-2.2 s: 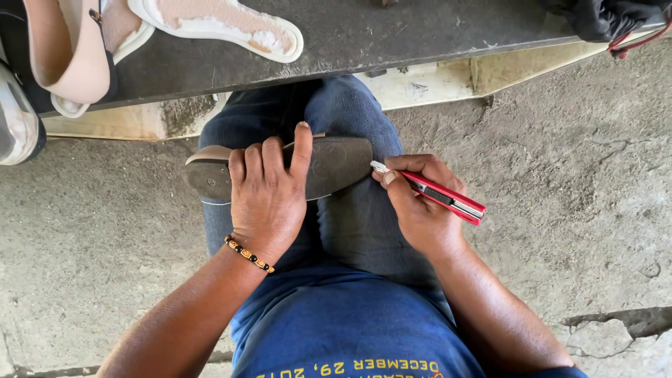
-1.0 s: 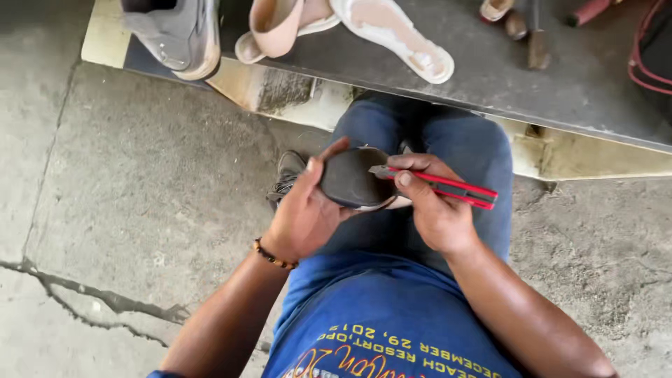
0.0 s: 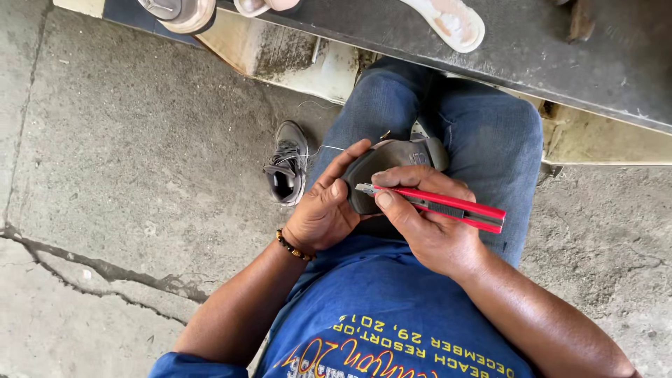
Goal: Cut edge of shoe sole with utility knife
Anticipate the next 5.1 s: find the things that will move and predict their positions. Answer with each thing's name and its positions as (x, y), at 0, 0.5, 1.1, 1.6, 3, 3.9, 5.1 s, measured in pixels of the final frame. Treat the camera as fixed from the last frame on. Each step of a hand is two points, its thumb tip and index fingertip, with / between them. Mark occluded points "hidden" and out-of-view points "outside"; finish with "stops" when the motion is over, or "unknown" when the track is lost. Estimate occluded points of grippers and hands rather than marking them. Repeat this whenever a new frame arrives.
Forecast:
beige flat shoe with dark sole: (391, 168) (391, 170) (390, 170) (376, 167) (358, 167) (352, 144) (357, 147)
red utility knife: (435, 205) (436, 215) (436, 222) (430, 203) (429, 178) (412, 136) (425, 142)
left hand: (342, 184)/(365, 143) (344, 182)/(364, 148) (341, 181)/(361, 148) (329, 159)/(362, 136) (325, 137)/(367, 135) (320, 106)/(364, 111) (324, 132)/(339, 103)
right hand: (378, 192)/(382, 179) (382, 198)/(379, 190) (381, 209)/(382, 202) (372, 190)/(372, 177) (368, 175)/(363, 165) (360, 137)/(355, 134) (366, 143)/(368, 130)

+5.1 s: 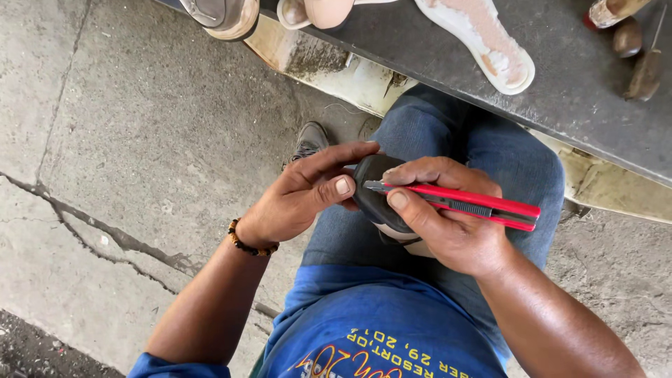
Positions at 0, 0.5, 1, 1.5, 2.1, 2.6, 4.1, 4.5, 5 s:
beige flat shoe with dark sole: (384, 195) (386, 196) (385, 194) (385, 195) (385, 195) (385, 197) (456, 231) (465, 228) (461, 228)
red utility knife: (456, 204) (460, 207) (465, 209) (463, 206) (453, 208) (460, 216) (646, 233) (626, 237) (612, 247)
left hand: (353, 178)/(372, 145) (353, 182)/(380, 147) (350, 179)/(374, 145) (351, 188)/(375, 142) (354, 188)/(377, 142) (353, 187)/(377, 146) (528, 217)/(541, 181) stops
right hand: (394, 193)/(398, 180) (398, 194)/(395, 183) (402, 205)/(400, 195) (403, 197)/(399, 187) (396, 196)/(393, 189) (403, 207)/(400, 200) (576, 205)/(578, 188) (568, 206)/(572, 197) (561, 216)/(566, 205)

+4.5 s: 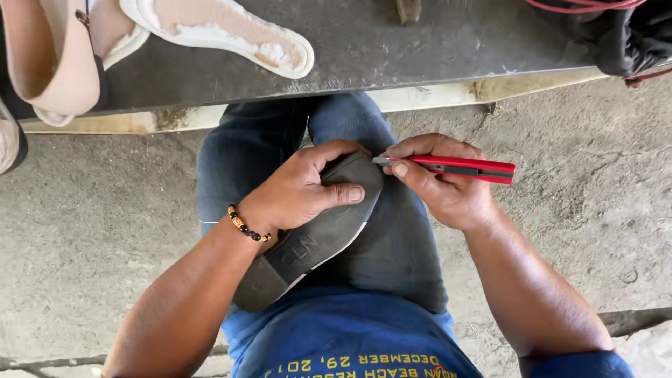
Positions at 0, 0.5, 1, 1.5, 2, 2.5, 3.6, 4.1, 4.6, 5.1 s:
beige flat shoe with dark sole: (317, 231) (314, 233) (319, 234) (330, 222) (336, 220) (334, 226) (332, 228) (328, 230) (317, 228) (283, 227)
red utility knife: (447, 167) (446, 179) (446, 183) (425, 149) (434, 162) (436, 185) (437, 222) (435, 235) (419, 238) (394, 226)
left hand: (366, 191)/(372, 151) (363, 193)/(367, 152) (362, 188)/(363, 148) (333, 172)/(320, 140) (340, 173)/(325, 140) (341, 177)/(325, 142) (328, 175)/(307, 136) (326, 180)/(303, 138) (315, 182)/(308, 152) (224, 315)/(259, 209)
right hand: (389, 163)/(391, 151) (393, 172)/(394, 160) (397, 170)/(394, 160) (363, 144)/(364, 134) (376, 149)/(376, 138) (377, 164)/(382, 155) (383, 193)/(383, 185) (384, 207)/(382, 198) (369, 216)/(369, 205) (350, 219)/(337, 200)

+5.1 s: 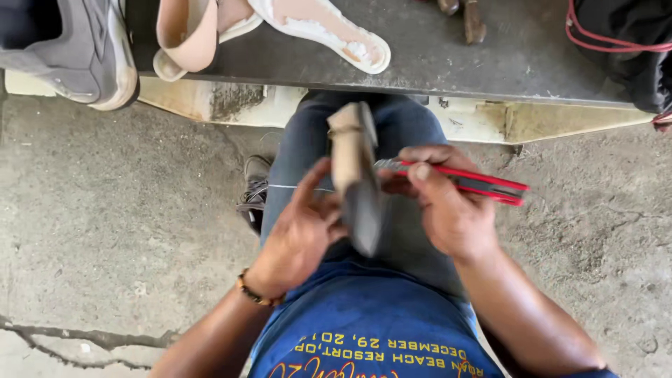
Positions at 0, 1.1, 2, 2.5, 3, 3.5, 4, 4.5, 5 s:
beige flat shoe with dark sole: (355, 173) (366, 169) (367, 171) (369, 170) (369, 171) (367, 179) stops
red utility knife: (456, 181) (436, 221) (436, 231) (442, 243) (448, 254) (445, 232) (432, 233) (436, 245) (437, 253)
left hand: (303, 227)/(328, 164) (368, 214)/(373, 190) (365, 218)/(370, 194) (364, 216)/(370, 192) (363, 215)/(369, 193) (346, 196)/(361, 185) stops
right hand: (418, 170)/(406, 156) (392, 210)/(392, 199) (397, 217)/(396, 209) (402, 229)/(401, 220) (408, 242)/(408, 233) (399, 226)/(398, 214) (389, 222)/(392, 212) (393, 231)/(393, 224) (396, 242)/(397, 234)

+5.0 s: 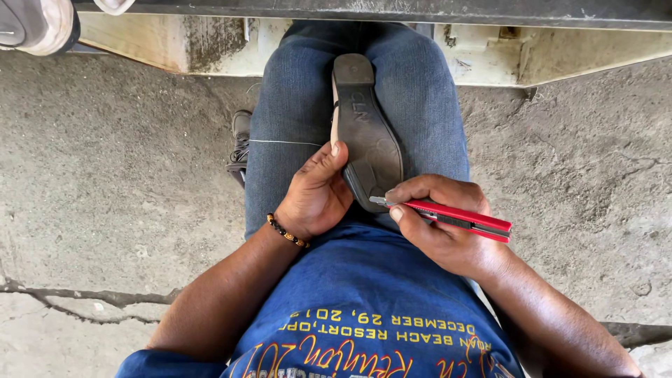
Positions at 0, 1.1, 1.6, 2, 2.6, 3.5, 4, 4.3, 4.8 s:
beige flat shoe with dark sole: (364, 130) (335, 141) (335, 143) (334, 142) (284, 183) (280, 180) (282, 182) (275, 169) (307, 157)
red utility knife: (443, 216) (387, 209) (391, 215) (395, 215) (331, 136) (335, 135) (332, 137) (370, 139) (396, 151)
left hand: (344, 149)/(358, 140) (311, 140)/(319, 142) (311, 139)/(320, 143) (311, 140)/(321, 143) (231, 130)/(250, 128) (228, 192)/(249, 195) (267, 216)/(258, 181) (225, 174)/(226, 161) (290, 160)/(326, 142)
right hand: (397, 204)/(398, 195) (336, 210)/(337, 199) (337, 214)/(339, 208) (340, 219)/(342, 212) (295, 142)/(285, 133) (299, 136)/(294, 125) (295, 141)/(290, 128) (320, 140)/(313, 118) (339, 151)/(331, 128)

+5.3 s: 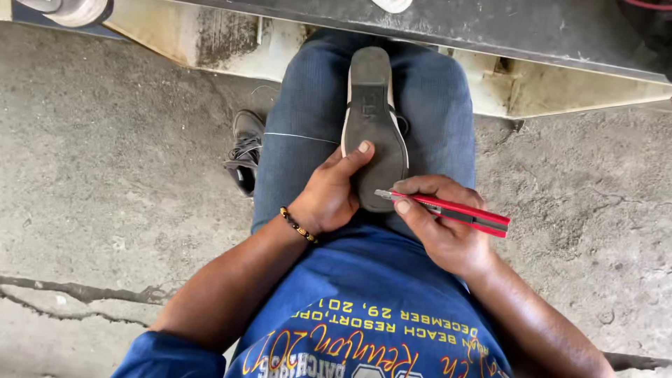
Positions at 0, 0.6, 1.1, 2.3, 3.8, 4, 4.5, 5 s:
beige flat shoe with dark sole: (374, 128) (372, 129) (373, 129) (377, 151) (363, 148) stops
red utility knife: (445, 211) (431, 219) (428, 226) (496, 190) (456, 100) (447, 104) (448, 110) (458, 125)
left hand: (372, 142)/(377, 141) (373, 142)/(374, 141) (374, 142)/(372, 142) (375, 190)/(379, 169) (352, 100)/(348, 89) (354, 99)/(349, 88) (355, 101)/(348, 90) (363, 105)/(354, 92)
right hand: (397, 199)/(400, 187) (386, 205)/(389, 196) (381, 207)/(385, 205) (448, 178)/(446, 164) (401, 91)/(404, 77) (396, 93)/(398, 83) (400, 100)/(398, 89) (411, 111)/(412, 102)

